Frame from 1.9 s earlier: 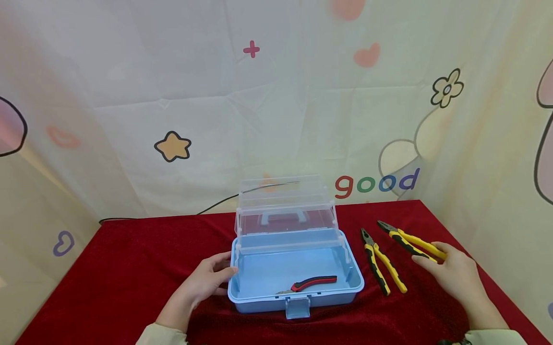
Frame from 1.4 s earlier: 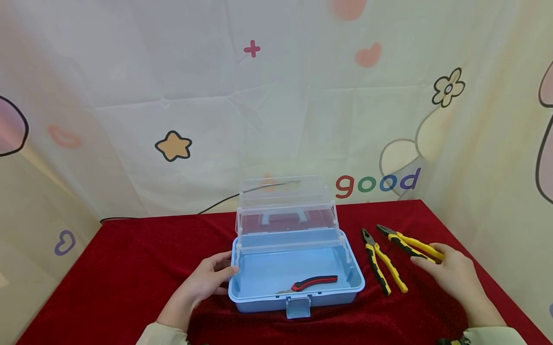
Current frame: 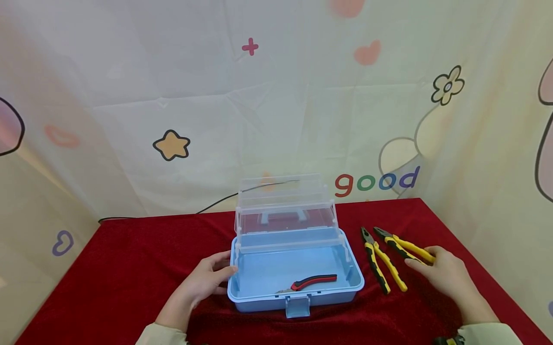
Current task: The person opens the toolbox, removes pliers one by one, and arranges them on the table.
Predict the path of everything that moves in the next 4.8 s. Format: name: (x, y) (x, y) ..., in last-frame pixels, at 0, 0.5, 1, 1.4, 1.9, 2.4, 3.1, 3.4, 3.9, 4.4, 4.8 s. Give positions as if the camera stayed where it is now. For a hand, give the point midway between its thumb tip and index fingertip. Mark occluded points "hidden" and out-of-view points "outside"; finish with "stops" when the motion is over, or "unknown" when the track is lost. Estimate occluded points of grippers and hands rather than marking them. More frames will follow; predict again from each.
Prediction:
right hand: (409, 250) (406, 258) (403, 264) (402, 266) (402, 263) (399, 259) (394, 254) (389, 251) (382, 248) (377, 246) (372, 245)

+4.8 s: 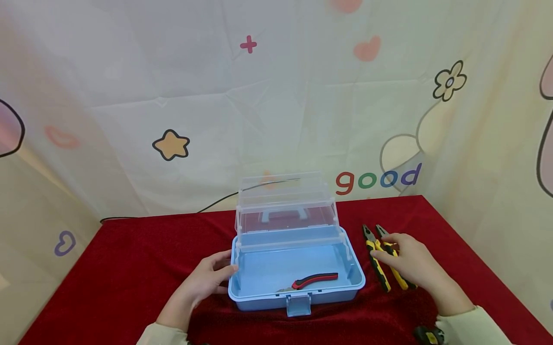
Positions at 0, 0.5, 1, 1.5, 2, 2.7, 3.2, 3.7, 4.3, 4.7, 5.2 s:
right hand: (373, 243) (365, 242) (359, 242) (354, 244) (342, 245) (323, 260) (318, 269) (319, 273) stops

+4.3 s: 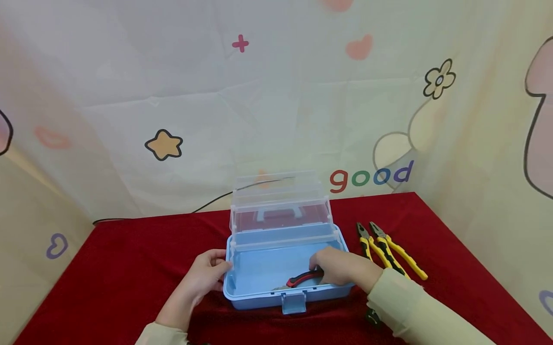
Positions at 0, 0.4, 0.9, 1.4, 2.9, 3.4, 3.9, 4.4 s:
red and black pliers: (300, 279) (294, 277) (293, 277) (291, 275) (296, 260) (300, 260) (303, 259) (309, 255)
right hand: (315, 274) (311, 272) (313, 271) (308, 268) (311, 257) (315, 258) (318, 258) (323, 255)

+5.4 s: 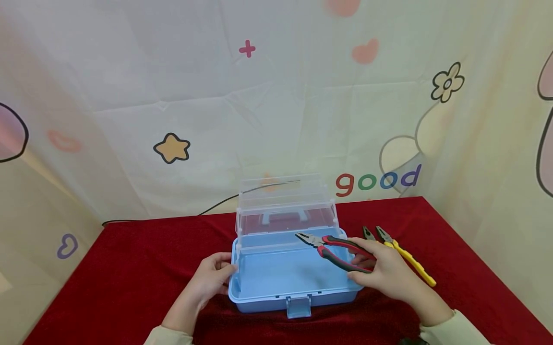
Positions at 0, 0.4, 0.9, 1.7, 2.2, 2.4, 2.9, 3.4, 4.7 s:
red and black pliers: (331, 249) (339, 247) (348, 244) (364, 240) (373, 238) (376, 238) (386, 236) (396, 236) (417, 237)
right hand: (343, 252) (351, 250) (360, 249) (375, 244) (382, 244) (385, 244) (394, 243) (402, 243) (420, 245)

